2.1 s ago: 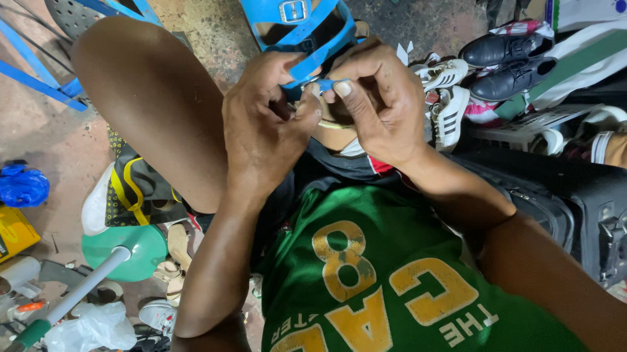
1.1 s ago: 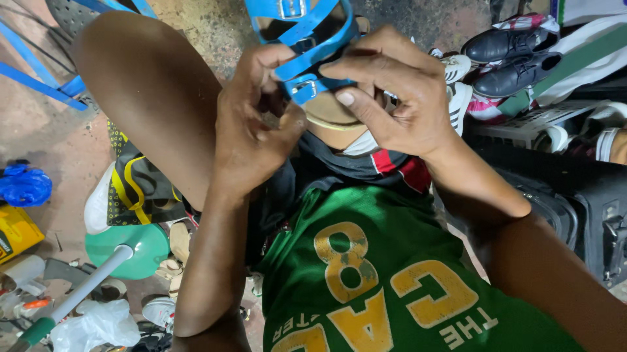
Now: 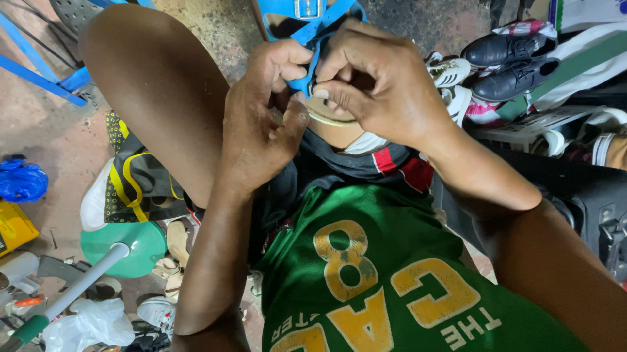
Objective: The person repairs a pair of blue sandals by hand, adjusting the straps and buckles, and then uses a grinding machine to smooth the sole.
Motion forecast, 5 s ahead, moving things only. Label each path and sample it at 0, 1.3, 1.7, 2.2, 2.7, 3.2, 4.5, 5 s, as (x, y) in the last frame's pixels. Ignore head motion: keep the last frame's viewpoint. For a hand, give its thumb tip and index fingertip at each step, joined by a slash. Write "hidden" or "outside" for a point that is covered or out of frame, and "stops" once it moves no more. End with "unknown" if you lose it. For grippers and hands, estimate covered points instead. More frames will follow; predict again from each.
blue three-strap sandal: (313, 41) (321, 26) (329, 18) (337, 6) (340, 7) (340, 17) (330, 21) (332, 21)
left hand: (300, 102)/(298, 59) (294, 74)/(293, 46) (298, 69)/(299, 34) (321, 68)/(319, 28) (332, 65)/(325, 21) (336, 70)/(332, 32) (332, 75)/(332, 38) (336, 68)/(331, 44)
right hand: (315, 92)/(329, 84) (345, 65)/(344, 35) (348, 51)/(365, 42) (367, 47)/(392, 44) (367, 49)/(401, 56) (367, 55)/(407, 59) (357, 52)/(397, 62) (346, 58)/(391, 63)

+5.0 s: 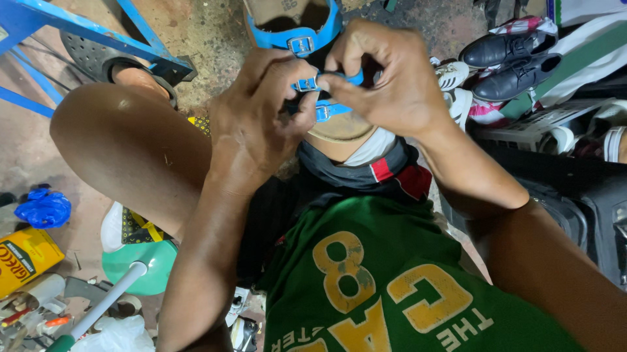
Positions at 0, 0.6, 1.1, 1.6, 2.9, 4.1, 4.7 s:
left hand: (315, 91)/(305, 70) (317, 91)/(301, 70) (316, 90)/(302, 68) (297, 94)/(299, 64) (303, 87)/(298, 51) (314, 84)/(305, 50) (310, 98)/(303, 54)
right hand: (325, 81)/(366, 82) (339, 73)/(351, 75) (330, 80)/(339, 76) (336, 77)/(341, 66) (340, 77)/(338, 69) (335, 86)/(332, 80) (339, 89)/(334, 67)

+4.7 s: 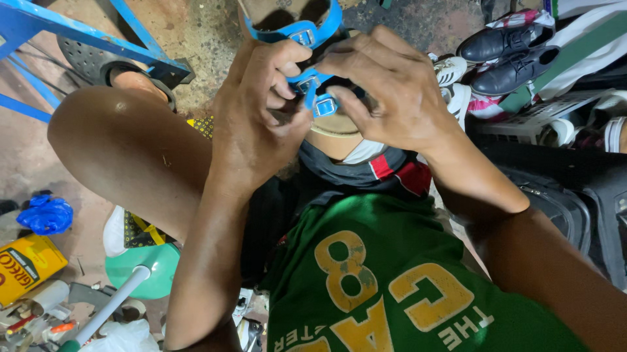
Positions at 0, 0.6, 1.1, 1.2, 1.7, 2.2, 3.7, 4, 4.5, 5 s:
blue three-strap sandal: (304, 41) (302, 49) (302, 50) (304, 52) (309, 59) (305, 56) (320, 59) (320, 58) (322, 53) (318, 58)
left hand: (307, 99)/(299, 56) (301, 99)/(299, 65) (297, 99)/(289, 70) (294, 104)/(287, 72) (292, 111)/(289, 76) (293, 82)/(279, 78) (307, 107)/(307, 73) (302, 114)/(305, 75) (291, 81)/(288, 42) (310, 75)/(300, 35)
right hand: (336, 89)/(330, 67) (324, 89)/(322, 76) (324, 90)/(324, 81) (325, 92)/(324, 84) (324, 95)/(329, 81) (323, 91)/(331, 81) (323, 100)/(337, 94) (320, 102)/(328, 84) (346, 65)/(339, 30) (339, 52)/(333, 32)

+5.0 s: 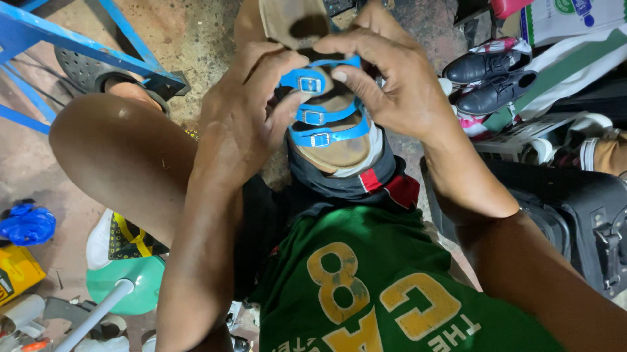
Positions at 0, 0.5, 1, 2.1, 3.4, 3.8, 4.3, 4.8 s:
left hand: (306, 93)/(298, 58) (303, 95)/(288, 65) (298, 87)/(280, 60) (306, 100)/(305, 54) (301, 107)/(303, 65) (301, 111)/(299, 63) (289, 101)/(284, 54) (292, 102)/(285, 65)
right hand: (334, 74)/(328, 56) (345, 60)/(343, 54) (329, 75)/(350, 80) (327, 88)/(338, 84) (330, 92)/(335, 92) (316, 98)/(323, 92) (316, 94)/(323, 86) (314, 86)/(322, 82)

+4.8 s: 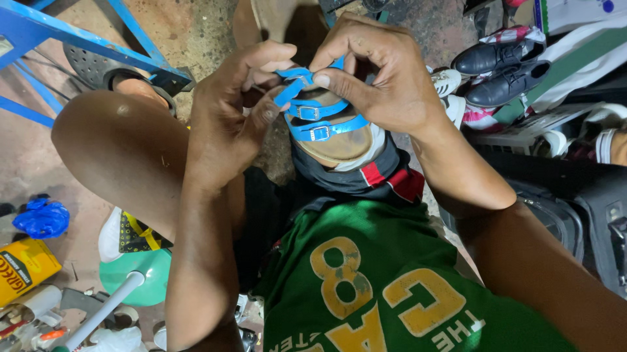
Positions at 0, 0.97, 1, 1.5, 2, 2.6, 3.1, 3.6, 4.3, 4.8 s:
blue three-strap sandal: (310, 70) (308, 66) (309, 64) (306, 67) (304, 67) (303, 72) (302, 75) (298, 80) stops
left hand: (292, 94)/(283, 54) (289, 83)/(285, 53) (292, 83)/(285, 53) (301, 77)/(283, 50) (296, 80)/(277, 55) (291, 92)/(285, 65) (283, 101)/(284, 57) (290, 98)/(283, 41) (292, 89)/(285, 51) (292, 87)/(285, 53)
right hand: (314, 77)/(323, 72) (324, 61)/(319, 57) (325, 61)/(319, 56) (324, 64)/(312, 64) (321, 82)/(306, 67) (322, 79)/(325, 72) (307, 85)/(300, 63) (316, 90)/(316, 80) (322, 84)/(314, 64) (309, 87)/(311, 66)

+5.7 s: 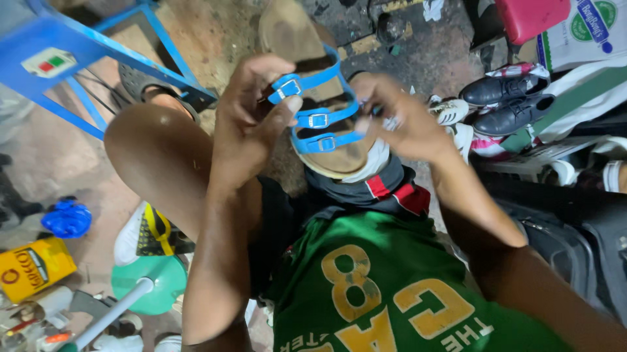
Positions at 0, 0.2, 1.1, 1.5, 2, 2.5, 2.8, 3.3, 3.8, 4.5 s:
blue three-strap sandal: (313, 92) (301, 99) (240, 55) (186, 67) (216, 74) (268, 122) (248, 108) (218, 87) (209, 80) outside
left hand: (299, 101)/(287, 73) (280, 83)/(260, 55) (126, 20)/outside (156, 72)/(87, 11) (177, 68)/(146, 45) (213, 76)/(197, 41) (199, 58)/(178, 44) (20, 59)/(38, 50) (12, 38)/(40, 45) outside
right hand: (358, 123)/(356, 89) (348, 142)/(338, 97) (304, 110)/(281, 79) (288, 65)/(271, 44) (226, 57)/outside (262, 59)/(241, 69) (235, 70)/(224, 76) (193, 35)/(192, 73) (198, 33)/(193, 64) outside

